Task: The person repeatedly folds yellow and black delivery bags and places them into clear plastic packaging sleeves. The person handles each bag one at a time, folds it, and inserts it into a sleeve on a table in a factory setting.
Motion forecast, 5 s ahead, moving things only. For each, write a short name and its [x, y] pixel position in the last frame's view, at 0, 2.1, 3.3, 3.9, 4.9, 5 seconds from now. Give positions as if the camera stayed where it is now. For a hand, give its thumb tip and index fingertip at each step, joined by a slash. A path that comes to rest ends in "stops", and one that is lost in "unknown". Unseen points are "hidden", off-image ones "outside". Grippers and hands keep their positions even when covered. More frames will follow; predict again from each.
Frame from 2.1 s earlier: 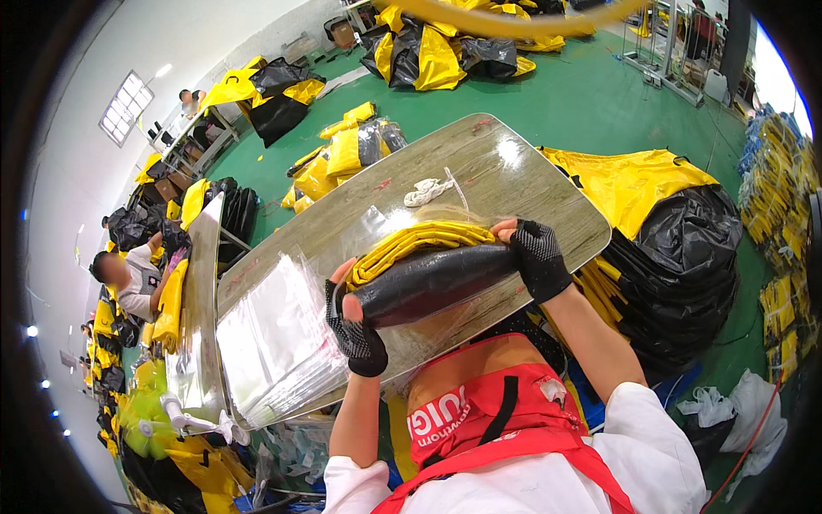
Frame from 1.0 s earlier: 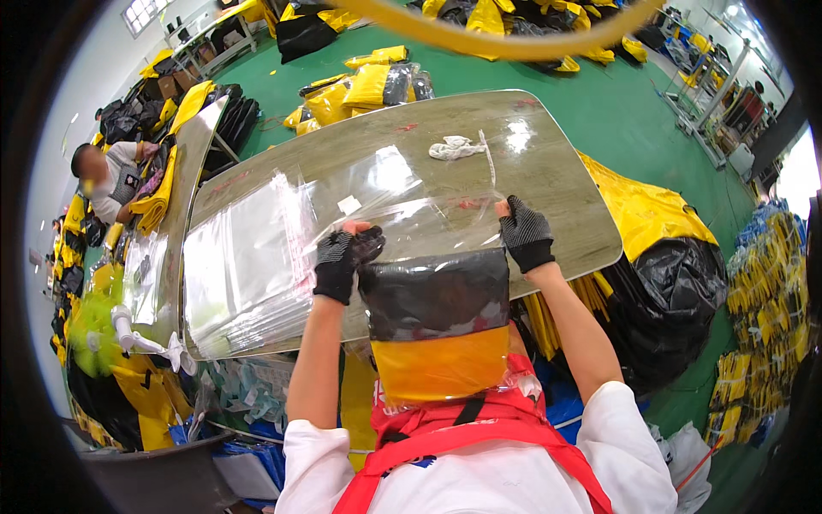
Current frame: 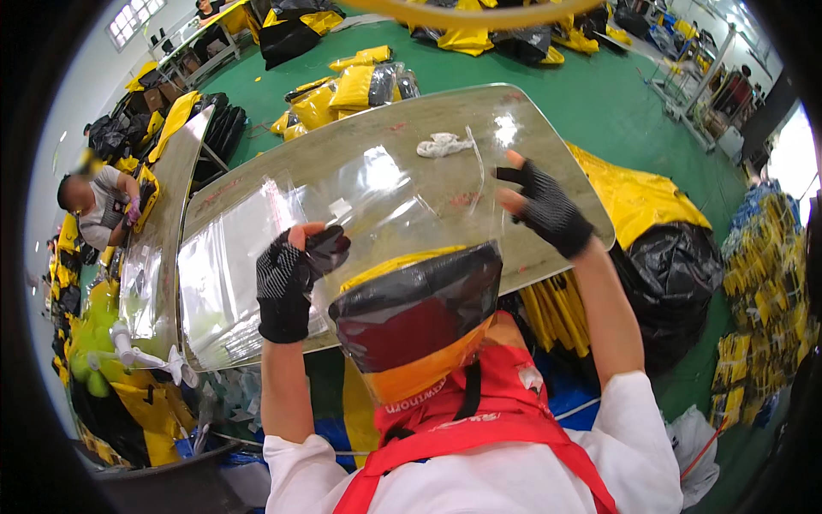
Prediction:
yellow and black delivery bag: [419, 321] [299, 70] [339, 72] stops
clear plastic sleeve: [416, 296] [289, 76] [339, 72] stops
yellow and black delivery bag: [649, 229] [649, 229] [664, 211] [659, 221] [537, 232] [510, 233]
left hand: [292, 230]/[321, 229] [336, 135]/[332, 130] [533, 158]/[525, 159] [518, 264]/[494, 281] [367, 188]/[364, 170] [288, 203]/[282, 187]
right hand: [513, 174]/[511, 144] [601, 249]/[606, 240] [628, 217]/[634, 221] [603, 215]/[606, 214] [505, 298]/[501, 266] [548, 230]/[554, 199]

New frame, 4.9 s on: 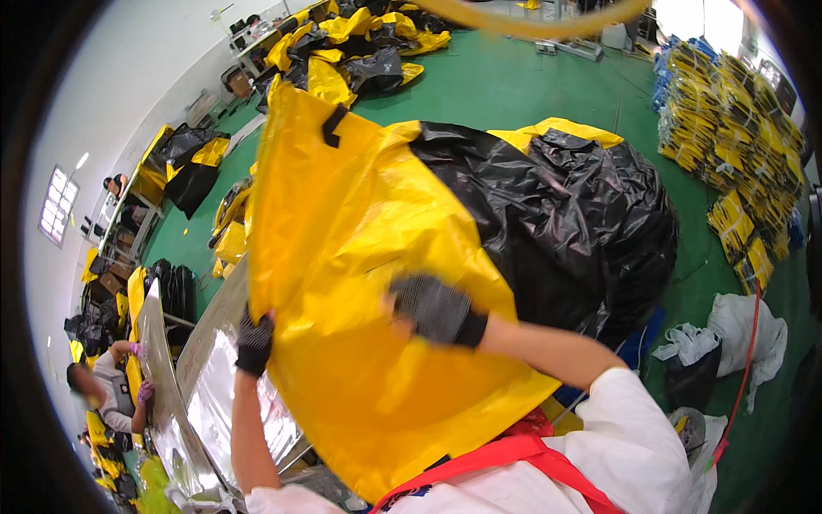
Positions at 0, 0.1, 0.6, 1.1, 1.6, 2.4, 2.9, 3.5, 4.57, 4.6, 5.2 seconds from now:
yellow and black delivery bag: [417, 270] [372, 297] [321, 335] [288, 321] [325, 351] [331, 384] [345, 369] [321, 353] [319, 349] [337, 345] [333, 330]
left hand: [268, 312]/[261, 298] [226, 350]/[218, 339] [216, 396]/[226, 397] [303, 368]/[273, 347] [323, 372]/[306, 351] [271, 386]/[248, 361] [333, 363]/[319, 343] [353, 410]/[340, 380] [323, 395]/[295, 371] [324, 395]/[296, 369] [393, 302]/[370, 273]
right hand: [407, 349]/[388, 324] [419, 265]/[411, 233] [439, 205]/[454, 197] [318, 183]/[307, 141] [471, 349]/[464, 342] [383, 278]/[364, 241] [457, 358]/[443, 357] [368, 292]/[362, 283] [368, 286]/[362, 262] [385, 280]/[374, 258] [448, 232]/[453, 210]

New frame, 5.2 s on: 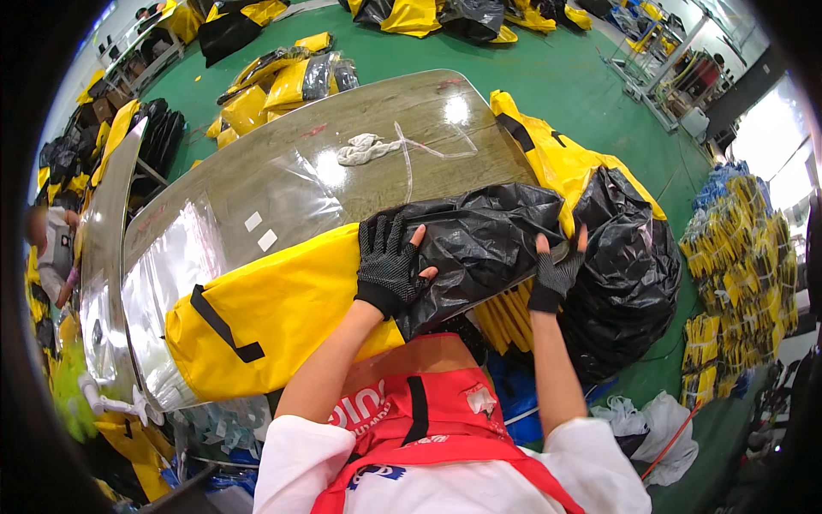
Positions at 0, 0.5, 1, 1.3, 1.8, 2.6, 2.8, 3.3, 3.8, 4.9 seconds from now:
yellow and black delivery bag: [366, 280] [283, 307] [292, 307] [273, 316] [333, 288] [350, 283] [342, 275] [477, 280] [464, 351] [402, 370]
clear plastic sleeve: [283, 212] [283, 212] [283, 212] [283, 212] [283, 212] [283, 212] [283, 212] [283, 212] [310, 267] [316, 268]
left hand: [430, 268]/[420, 224] [324, 287]/[338, 257] [183, 341]/[187, 336] [170, 348]/[171, 320] [361, 265]/[323, 226] [328, 216]/[322, 198] [272, 278]/[284, 272] [478, 325]/[471, 277] [345, 331]/[347, 297] [336, 319]/[352, 292]
right hand: [527, 229]/[539, 210] [337, 325]/[310, 295] [283, 329]/[276, 300] [278, 323]/[265, 294] [293, 340]/[293, 310] [361, 361]/[369, 301] [377, 362]/[378, 301] [518, 322]/[510, 306] [537, 378]/[526, 350] [470, 396]/[464, 363]

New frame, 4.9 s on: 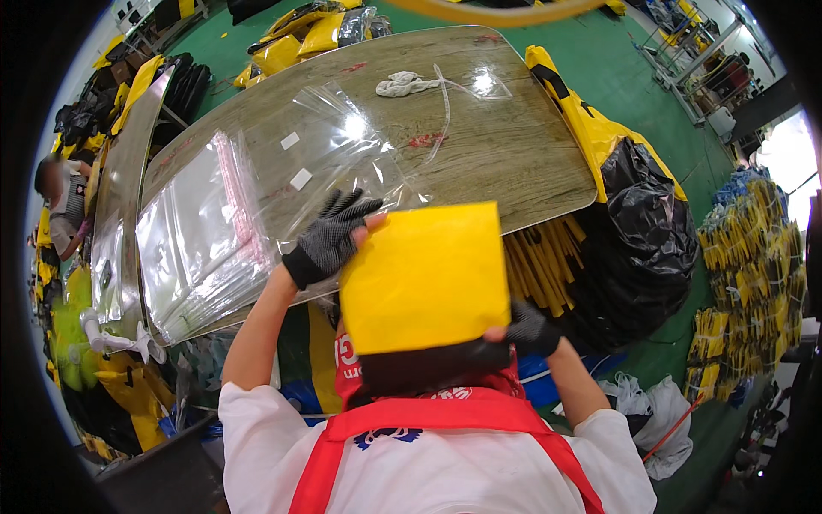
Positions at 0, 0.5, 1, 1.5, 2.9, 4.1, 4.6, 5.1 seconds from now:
yellow and black delivery bag: [426, 293] [409, 306] [407, 302] [402, 311] [402, 317] [406, 314] [377, 247] [376, 239]
clear plastic sleeve: [347, 186] [339, 191] [368, 185] [381, 199] [386, 247] [401, 273] [368, 233] [363, 230]
left hand: [365, 230]/[383, 208] [358, 263]/[367, 224] [342, 271]/[342, 244] [322, 274]/[329, 281] [342, 321]/[352, 305] [342, 307]/[348, 292] [373, 349]/[362, 322] [382, 297]/[373, 232]
right hand: [493, 329]/[488, 297] [411, 201]/[416, 204] [461, 232]/[471, 241] [463, 277]/[462, 267] [468, 324]/[454, 300] [462, 309]/[451, 290] [479, 332]/[483, 261] [447, 267]/[460, 210]

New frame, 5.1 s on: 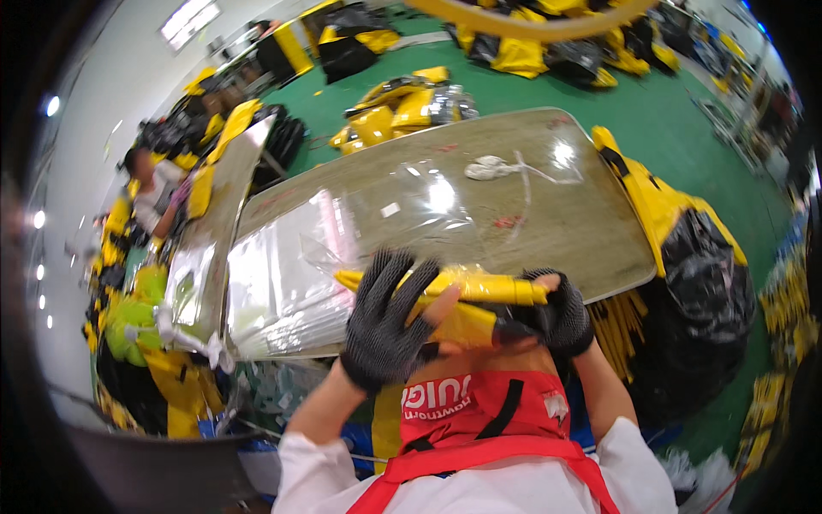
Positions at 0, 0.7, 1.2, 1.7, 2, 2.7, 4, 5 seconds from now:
yellow and black delivery bag: [456, 306] [465, 198] [498, 244] [465, 269] [473, 273] [480, 227] [460, 356] [452, 337]
clear plastic sleeve: [443, 298] [459, 191] [498, 244] [464, 262] [471, 264] [479, 215] [458, 325] [453, 305]
left hand: [457, 351]/[456, 299] [481, 332]/[482, 306] [435, 302]/[391, 242] [366, 265]/[381, 257] [353, 272]/[375, 258] [313, 198]/[341, 199] [384, 225]/[396, 234] [389, 228]/[400, 228]
right hand: [511, 332]/[525, 286] [583, 231]/[571, 200] [591, 241]/[609, 194] [544, 232]/[535, 229] [556, 217]/[555, 219] [589, 146]/[579, 145] [437, 310]/[435, 275] [428, 214]/[428, 210]

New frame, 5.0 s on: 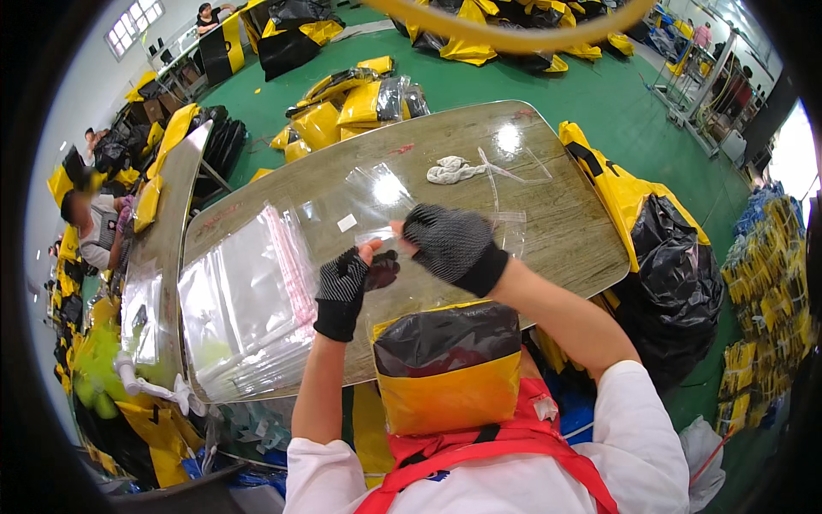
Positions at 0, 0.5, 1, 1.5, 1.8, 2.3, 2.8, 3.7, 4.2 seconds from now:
yellow and black delivery bag: [450, 366] [448, 364] [442, 353] [457, 375] [428, 374] [379, 83] hidden hidden hidden
clear plastic sleeve: [447, 332] [444, 336] [439, 340] [459, 364] [426, 358] [383, 86] hidden hidden hidden
yellow and black delivery bag: [645, 225] [645, 225] [645, 225] [645, 225] [645, 225] [597, 278] [531, 268] [438, 265] [428, 274]
thin adhesive backing strip: [389, 234] [440, 240] [483, 246] [517, 251] [517, 251] hidden hidden hidden hidden
left hand: [368, 249]/[378, 245] [347, 255]/[355, 258] [335, 311]/[348, 312] [403, 327]/[397, 291] [348, 342]/[352, 335] [453, 157]/[486, 188] [375, 189]/[370, 172] [252, 286]/[244, 278] [308, 290]/[284, 266]
right hand: [414, 233]/[413, 229] [615, 102]/[619, 102] [531, 267]/[509, 265] [453, 336]/[446, 301] [583, 217]/[610, 195] [510, 418]/[502, 401] [509, 344]/[499, 314] [616, 218]/[618, 221] [513, 172]/[519, 143]

